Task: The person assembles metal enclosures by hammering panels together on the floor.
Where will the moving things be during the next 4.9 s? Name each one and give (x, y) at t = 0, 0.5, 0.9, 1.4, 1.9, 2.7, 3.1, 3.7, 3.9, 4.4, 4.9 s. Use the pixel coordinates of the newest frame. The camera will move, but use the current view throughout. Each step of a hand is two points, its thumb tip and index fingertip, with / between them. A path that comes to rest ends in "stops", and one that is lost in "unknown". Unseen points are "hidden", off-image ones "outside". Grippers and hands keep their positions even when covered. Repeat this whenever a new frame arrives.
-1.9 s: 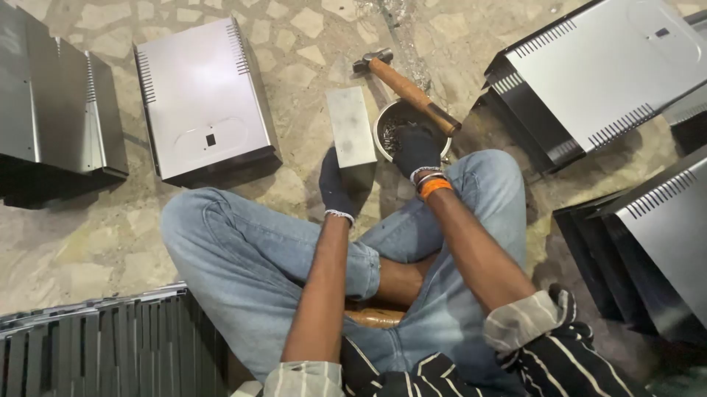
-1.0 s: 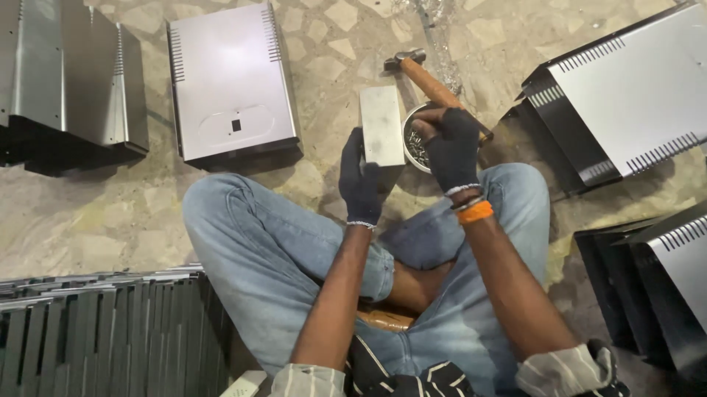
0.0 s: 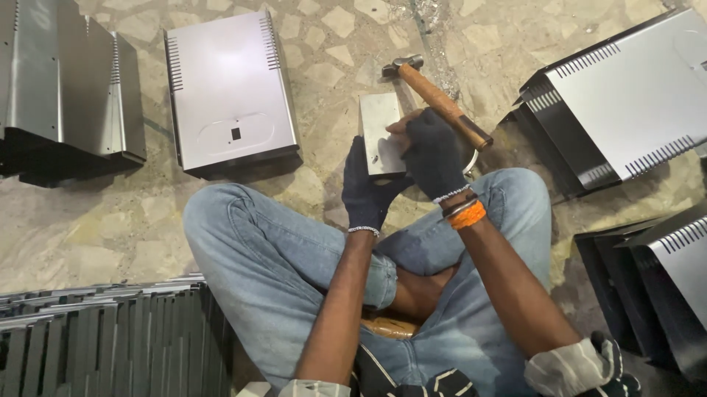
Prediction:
vented metal enclosure panel: (634, 97) (634, 97) (634, 97) (634, 97) (681, 82) (610, 86) (581, 31) (396, 59) (401, 68) (383, 80) (379, 84)
left hand: (412, 179)/(359, 142) (412, 179)/(367, 141) (414, 178)/(369, 141) (399, 173)/(357, 137) (586, 145)/(592, 113) (550, 133)/(550, 122) (510, 12)/outside (312, 103)/(318, 86) (332, 115)/(329, 94) (334, 132)/(324, 103) (333, 134)/(325, 107)
right hand: (402, 138)/(393, 130) (390, 136)/(388, 111) (390, 133)/(390, 110) (421, 134)/(419, 128) (596, 151)/(640, 119) outside outside/(684, 62) (578, 103)/(551, 54) (493, 139)/(494, 98) (444, 161)/(456, 125) (441, 162)/(452, 128)

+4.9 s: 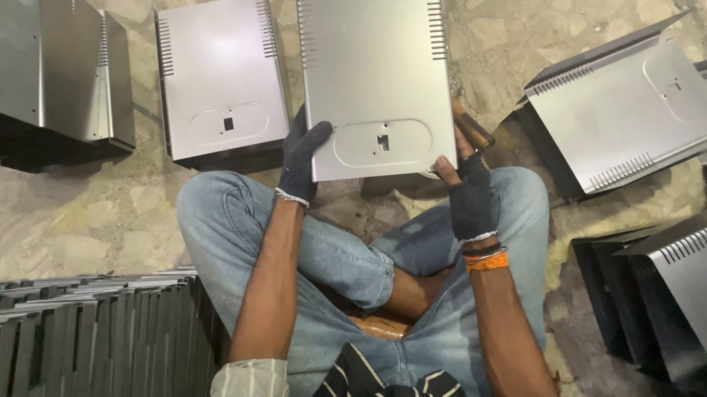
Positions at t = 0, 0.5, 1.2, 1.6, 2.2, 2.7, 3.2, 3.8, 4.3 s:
wooden-handled hammer: (471, 126) (471, 126) (471, 126) (471, 126) (471, 126) (471, 126) (471, 126) (460, 74) (456, 131)
right hand: (438, 161)/(451, 126) (441, 160)/(454, 126) (446, 157)/(459, 125) (447, 155)/(460, 123) (447, 154)/(456, 125) (447, 154)/(456, 125) (482, 117)/(483, 122) (474, 104)/(477, 96) (446, 185)/(470, 171)

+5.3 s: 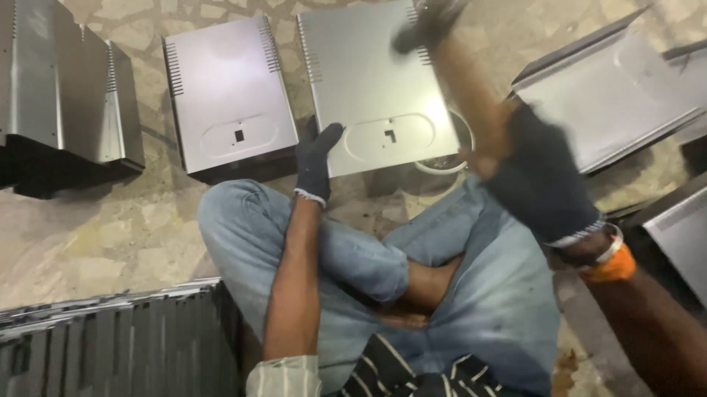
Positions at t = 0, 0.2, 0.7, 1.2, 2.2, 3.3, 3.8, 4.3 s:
wooden-handled hammer: (470, 94) (616, 92) (457, 123) (568, 74) (451, 161) (441, 95) stops
vented metal enclosure panel: (373, 86) (374, 85) (374, 83) (375, 84) (371, 80) (365, 93) (286, 71) (243, 60)
left hand: (338, 129)/(333, 114) (338, 129)/(332, 112) (339, 125)/(334, 109) (338, 127)/(333, 111) (339, 127)/(333, 111) (328, 136)/(323, 120) (343, 150)/(338, 136) (331, 129)/(323, 114)
right hand: (478, 150)/(496, 130) (458, 178)/(473, 157) (448, 173)/(475, 148) (490, 137)/(531, 110) (433, 182)/(449, 183) (439, 116)/(432, 96) (310, 121)/(287, 83) (281, 120)/(231, 85)

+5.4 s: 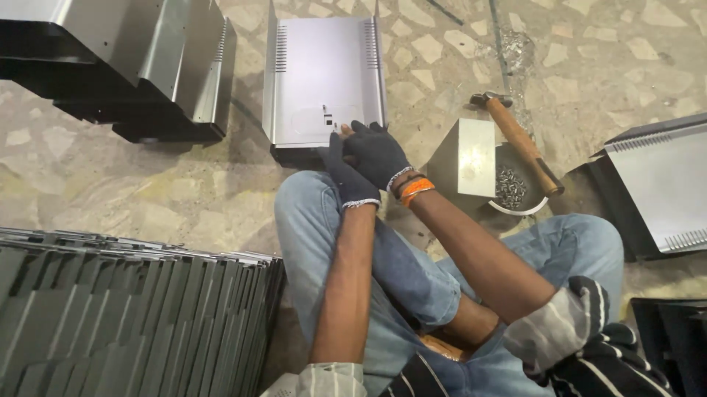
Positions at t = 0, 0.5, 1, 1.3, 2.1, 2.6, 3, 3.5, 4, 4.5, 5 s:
vented metal enclosure panel: (668, 185) (668, 185) (668, 185) (668, 185) (668, 185) (668, 185) (668, 185) (668, 185) (668, 185) (688, 190) (653, 189)
small metal screw: hidden hidden hidden hidden (496, 161) (458, 175) (454, 170) (455, 182) stops
left hand: (335, 137)/(334, 129) (367, 144)/(369, 147) (439, 160)/(440, 146) (433, 167)/(436, 152) (440, 165)/(440, 151) (442, 165)/(439, 149) (442, 164)/(439, 149) (441, 164)/(438, 148) (441, 154)/(439, 141) (653, 175)/(646, 149) (645, 224)/(637, 230)
right hand: (347, 157)/(345, 147) (452, 137)/(449, 127) (496, 188)/(495, 177) (484, 190)/(490, 178) (520, 155)/(510, 153) (487, 178)/(482, 167) (482, 178)/(473, 162) (498, 155)/(502, 151) (500, 155)/(507, 151) outside (696, 233)/outside

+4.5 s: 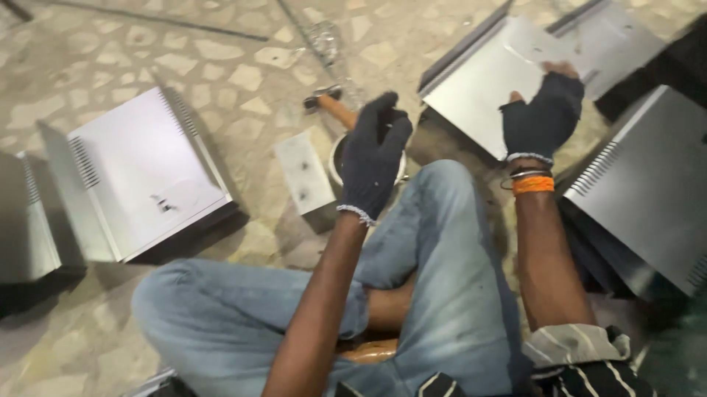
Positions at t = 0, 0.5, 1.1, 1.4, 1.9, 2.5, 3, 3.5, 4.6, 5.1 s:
vented metal enclosure panel: (497, 83) (485, 91) (371, 74) (360, 39) (285, 79) (275, 118) (280, 122) (282, 123) stops
left hand: (403, 121)/(391, 99) (464, 140)/(462, 148) (338, 111)/(356, 112) (209, 72)/(217, 43) (240, 166)/(237, 152) (242, 199)/(242, 180) (242, 200)/(244, 183) (246, 200)/(250, 193) (247, 201)/(251, 190) (251, 199)/(254, 188)
right hand: (514, 97)/(544, 66) (513, 119)/(551, 103) (473, 113)/(498, 62) (404, 79)/(438, 40) (380, 81)/(370, 52) (346, 188)/(355, 140) (345, 191)/(355, 144) (346, 190)/(357, 144) (349, 183)/(356, 143) (373, 149)/(378, 128)

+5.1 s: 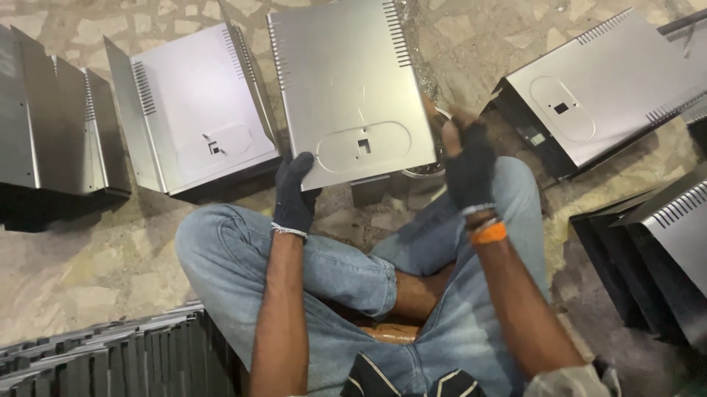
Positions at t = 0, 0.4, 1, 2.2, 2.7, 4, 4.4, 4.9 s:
wooden-handled hammer: (433, 114) (423, 104) (451, 170) (400, 172) (400, 180) (474, 85) (415, 155) (449, 127)
left hand: (306, 156)/(309, 146) (303, 159)/(305, 143) (306, 152)/(308, 141) (307, 150)/(305, 131) (309, 148)/(309, 132) (315, 154)/(311, 136) (313, 157)/(308, 134) (318, 155)/(314, 137)
right hand: (443, 129)/(452, 108) (417, 104)/(431, 103) (436, 192)/(453, 195) (401, 210)/(420, 193) (420, 208)/(432, 194) (455, 148)/(490, 123) (415, 191)/(431, 190) (425, 173)/(447, 160)

